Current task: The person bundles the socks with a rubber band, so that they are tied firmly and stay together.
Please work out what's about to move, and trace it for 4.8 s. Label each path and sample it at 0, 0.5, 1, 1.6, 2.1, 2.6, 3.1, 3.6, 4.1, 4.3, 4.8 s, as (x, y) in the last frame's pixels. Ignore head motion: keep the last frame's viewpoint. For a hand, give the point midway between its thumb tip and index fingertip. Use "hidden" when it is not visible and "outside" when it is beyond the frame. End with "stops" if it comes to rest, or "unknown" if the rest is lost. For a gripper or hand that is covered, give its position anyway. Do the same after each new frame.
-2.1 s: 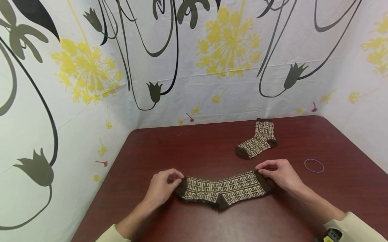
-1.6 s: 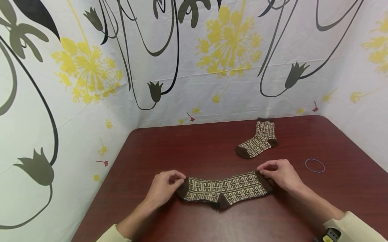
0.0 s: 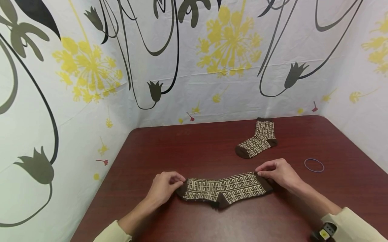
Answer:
brown patterned sock: (261, 140) (261, 140) (261, 140) (261, 140) (261, 140) (261, 140) (261, 140) (261, 140) (255, 145) (251, 148) (241, 155)
left hand: (187, 182) (187, 182) (188, 166) (207, 144) (227, 143) (240, 144) (242, 145) (243, 148) (236, 154) (231, 157) (219, 163)
right hand: (260, 173) (260, 173) (264, 162) (279, 133) (285, 126) (284, 124) (284, 124) (283, 124) (279, 126) (276, 126) (266, 132)

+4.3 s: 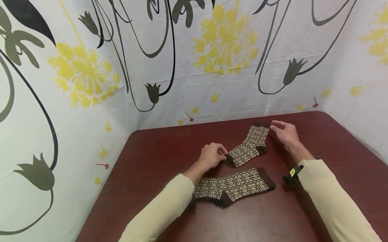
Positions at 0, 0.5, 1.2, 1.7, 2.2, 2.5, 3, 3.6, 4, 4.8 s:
brown patterned sock: (250, 147) (241, 155) (240, 156) (237, 157) (232, 158) (230, 156) (229, 157) (226, 170) (226, 177) (226, 183)
left hand: (230, 157) (219, 163) (216, 164) (213, 162) (206, 157) (202, 155) (197, 157) (191, 164) (190, 170) (188, 171)
right hand: (276, 124) (266, 130) (264, 135) (264, 135) (261, 135) (260, 136) (267, 139) (271, 155) (270, 167) (274, 174)

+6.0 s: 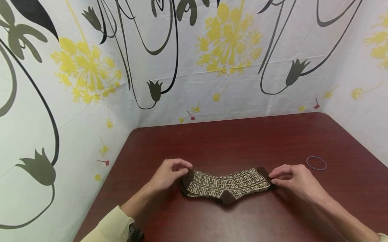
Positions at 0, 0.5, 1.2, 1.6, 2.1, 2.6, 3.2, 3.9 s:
left hand: (194, 170) (193, 172) (191, 177) (190, 179) (189, 180) (189, 180) (190, 166) (205, 156)
right hand: (273, 180) (272, 177) (265, 170) (265, 170) (265, 170) (265, 170) (265, 166) (275, 155)

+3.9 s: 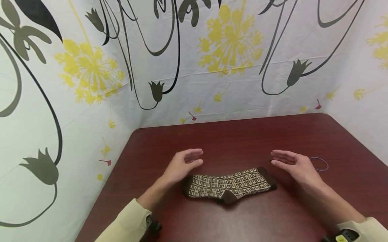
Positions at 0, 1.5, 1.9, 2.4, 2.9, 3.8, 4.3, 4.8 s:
blue rubber band: (318, 164) (318, 164) (318, 164) (319, 163) (319, 164) (317, 164) (314, 166) (310, 168)
left hand: (206, 156) (263, 181) (263, 185) (263, 189) stops
right hand: (276, 156) (323, 156) (320, 156) (320, 155) (319, 154) (318, 155) (312, 159) (311, 162)

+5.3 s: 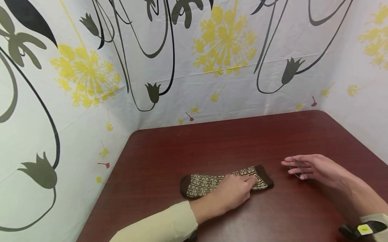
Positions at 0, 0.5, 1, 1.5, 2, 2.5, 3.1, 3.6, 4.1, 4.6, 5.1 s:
blue rubber band: (296, 168) (282, 170) (271, 176) (270, 174) (270, 173) (267, 168) (256, 165) (254, 164) (251, 165) stops
left hand: (253, 185) (255, 181) (252, 177) (257, 181) (253, 175) (247, 168) (249, 167) (252, 172) (251, 176) (246, 172) (244, 171)
right hand: (293, 159) (278, 168) (269, 175) (267, 176) (269, 173) (266, 165) (256, 161) (253, 159) (250, 164) (250, 167) (249, 167)

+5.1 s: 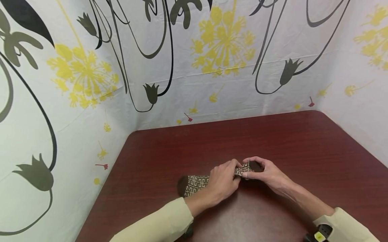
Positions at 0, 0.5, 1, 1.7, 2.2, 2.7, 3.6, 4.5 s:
left hand: (243, 172) (244, 169) (245, 167) (247, 172) (246, 173) (246, 173) (249, 177) (249, 172)

